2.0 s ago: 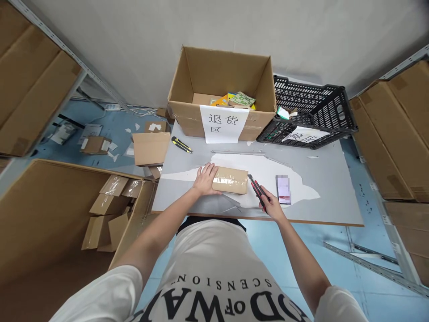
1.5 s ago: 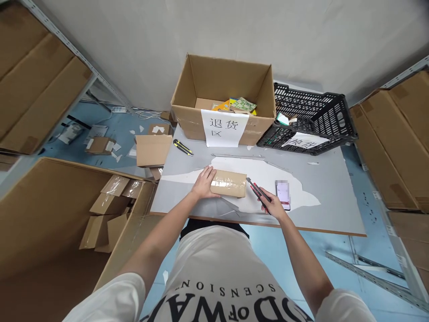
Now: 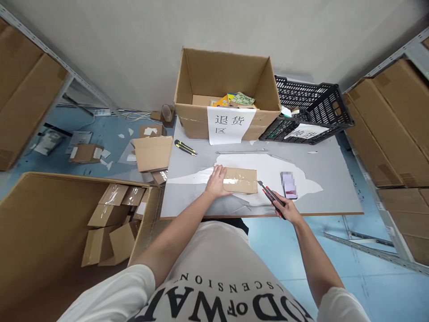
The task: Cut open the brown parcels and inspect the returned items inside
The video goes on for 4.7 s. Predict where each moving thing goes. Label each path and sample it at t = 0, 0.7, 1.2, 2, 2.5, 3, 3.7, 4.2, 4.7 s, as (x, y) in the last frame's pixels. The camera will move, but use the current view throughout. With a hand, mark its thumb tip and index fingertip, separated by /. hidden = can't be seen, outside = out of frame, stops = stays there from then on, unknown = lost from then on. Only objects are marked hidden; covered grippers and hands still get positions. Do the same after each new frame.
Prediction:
red and black utility knife: (272, 198) (277, 202) (261, 194) (263, 186) (254, 161) (247, 158) (263, 191) (253, 208) (252, 204)
left hand: (233, 194)/(227, 169) (232, 195)/(227, 169) (217, 169)/(217, 164) (215, 177)/(215, 173) (220, 197)/(218, 194) (226, 203)/(222, 199) (217, 181)/(216, 178) (227, 160)/(228, 152) (229, 162)/(232, 156)
right hand: (274, 202)/(272, 192) (276, 206)/(281, 196) (261, 195)/(261, 193) (262, 187)/(263, 186) (251, 161)/(253, 160) (245, 158)/(247, 157) (261, 193)/(263, 189) (255, 207)/(254, 203) (252, 204)/(252, 201)

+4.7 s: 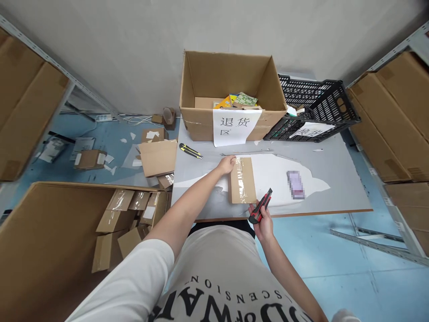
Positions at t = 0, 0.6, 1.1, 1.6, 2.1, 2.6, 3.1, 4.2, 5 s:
red and black utility knife: (261, 206) (266, 197) (266, 187) (277, 188) (280, 207) (278, 205) (279, 202) (285, 230) (281, 206)
left hand: (235, 163)/(237, 158) (225, 172)/(225, 166) unknown
right hand: (262, 206)/(261, 202) (272, 190)/(271, 190) (263, 174)/(264, 174) (266, 175)/(266, 174) (270, 201)/(271, 193) (269, 198)/(270, 188) (273, 201)/(272, 189) (275, 218)/(271, 205) (273, 203)/(275, 192)

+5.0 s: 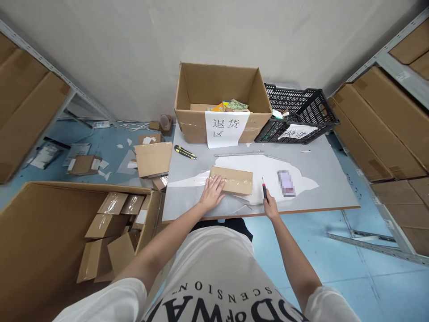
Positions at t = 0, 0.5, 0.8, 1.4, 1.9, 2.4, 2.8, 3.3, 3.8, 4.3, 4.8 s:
red and black utility knife: (265, 191) (260, 183) stops
left hand: (224, 195)/(225, 183) (221, 201)/(225, 187) (220, 202)/(225, 187) (220, 202)/(225, 187) (219, 202)/(225, 187) (219, 203)/(226, 188) (220, 201)/(225, 188) (210, 193)/(216, 170) (211, 189)/(216, 171) (206, 187)/(217, 171) (228, 187)/(227, 184)
right hand: (264, 199)/(266, 189) (258, 192)/(262, 185) (258, 192)/(261, 185) (237, 181)/(238, 168) (238, 178)/(237, 173) (240, 161)/(245, 166) (242, 163)/(243, 155) (236, 194)/(236, 178) (244, 198)/(236, 194) (245, 208)/(235, 196) (242, 184)/(237, 183)

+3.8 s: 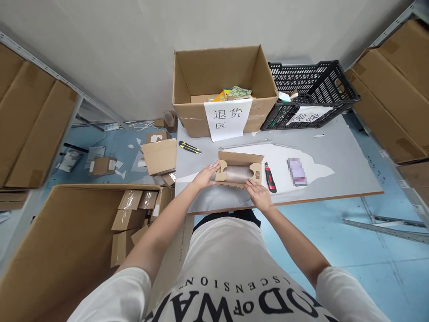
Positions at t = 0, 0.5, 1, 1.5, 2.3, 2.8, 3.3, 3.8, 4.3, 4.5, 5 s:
small brown cardboard parcel: (239, 171) (239, 172) (240, 170) (238, 169) (238, 170) (239, 170) (238, 168) (238, 168) (238, 170) (239, 175) (229, 167)
white translucent wrapping sleeve: (237, 174) (237, 174) (237, 174) (237, 174) (237, 174) (234, 170) (231, 172) (230, 171) (233, 169) (234, 168) (245, 180)
left hand: (217, 183)/(221, 165) (212, 181)/(221, 165) (234, 181)/(233, 178) (232, 178)/(228, 176) (229, 190)/(213, 162) (230, 188)/(215, 163) (231, 186)/(214, 163) (232, 187)/(215, 163) (232, 187)/(213, 164) (232, 187)/(214, 163) (225, 162)/(223, 153)
right hand: (251, 190)/(243, 187) (253, 200)/(242, 189) (248, 177)/(243, 175) (252, 172)/(249, 172) (253, 185)/(263, 164) (246, 170)/(248, 165) (237, 174)/(247, 165) (235, 173)/(241, 166) unknown

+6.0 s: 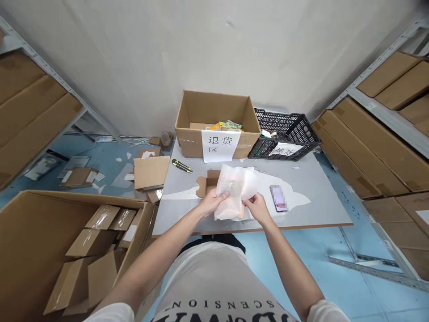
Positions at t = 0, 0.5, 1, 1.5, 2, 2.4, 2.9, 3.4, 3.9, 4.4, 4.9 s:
white translucent wrapping sleeve: (235, 191) (194, 180) (180, 184) stops
orange illustrated booklet: (234, 197) (242, 189) (239, 194) (233, 199) (236, 184) (231, 184) (223, 175) (227, 180) (229, 180) (221, 174) (221, 182)
left hand: (230, 193)/(232, 191) (186, 183)/(178, 179) (204, 175)/(200, 165) (222, 186)/(223, 187) (219, 189)/(219, 187) (214, 179)/(219, 180) (223, 180)/(227, 177) (215, 182)/(219, 178) (214, 180)/(219, 176) (219, 184)/(224, 177) (213, 184)/(218, 181)
right hand: (241, 197)/(242, 193) (253, 186)/(248, 185) (249, 186)/(241, 183) (254, 179)/(242, 178) (245, 190)/(242, 185) (243, 186)/(238, 182) (230, 189)/(226, 180) (239, 186)/(236, 182) (240, 186)/(239, 183) (221, 193)/(220, 184) (233, 187)/(228, 183)

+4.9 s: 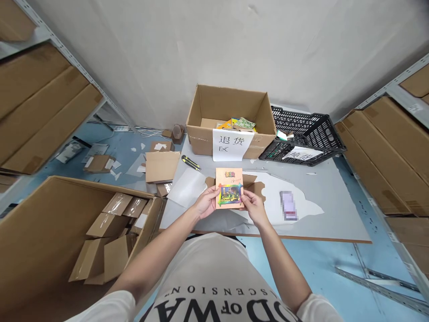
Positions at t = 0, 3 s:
small brown cardboard parcel: (244, 188) (117, 122)
right hand: (242, 195)/(237, 189) (196, 142)/(183, 139)

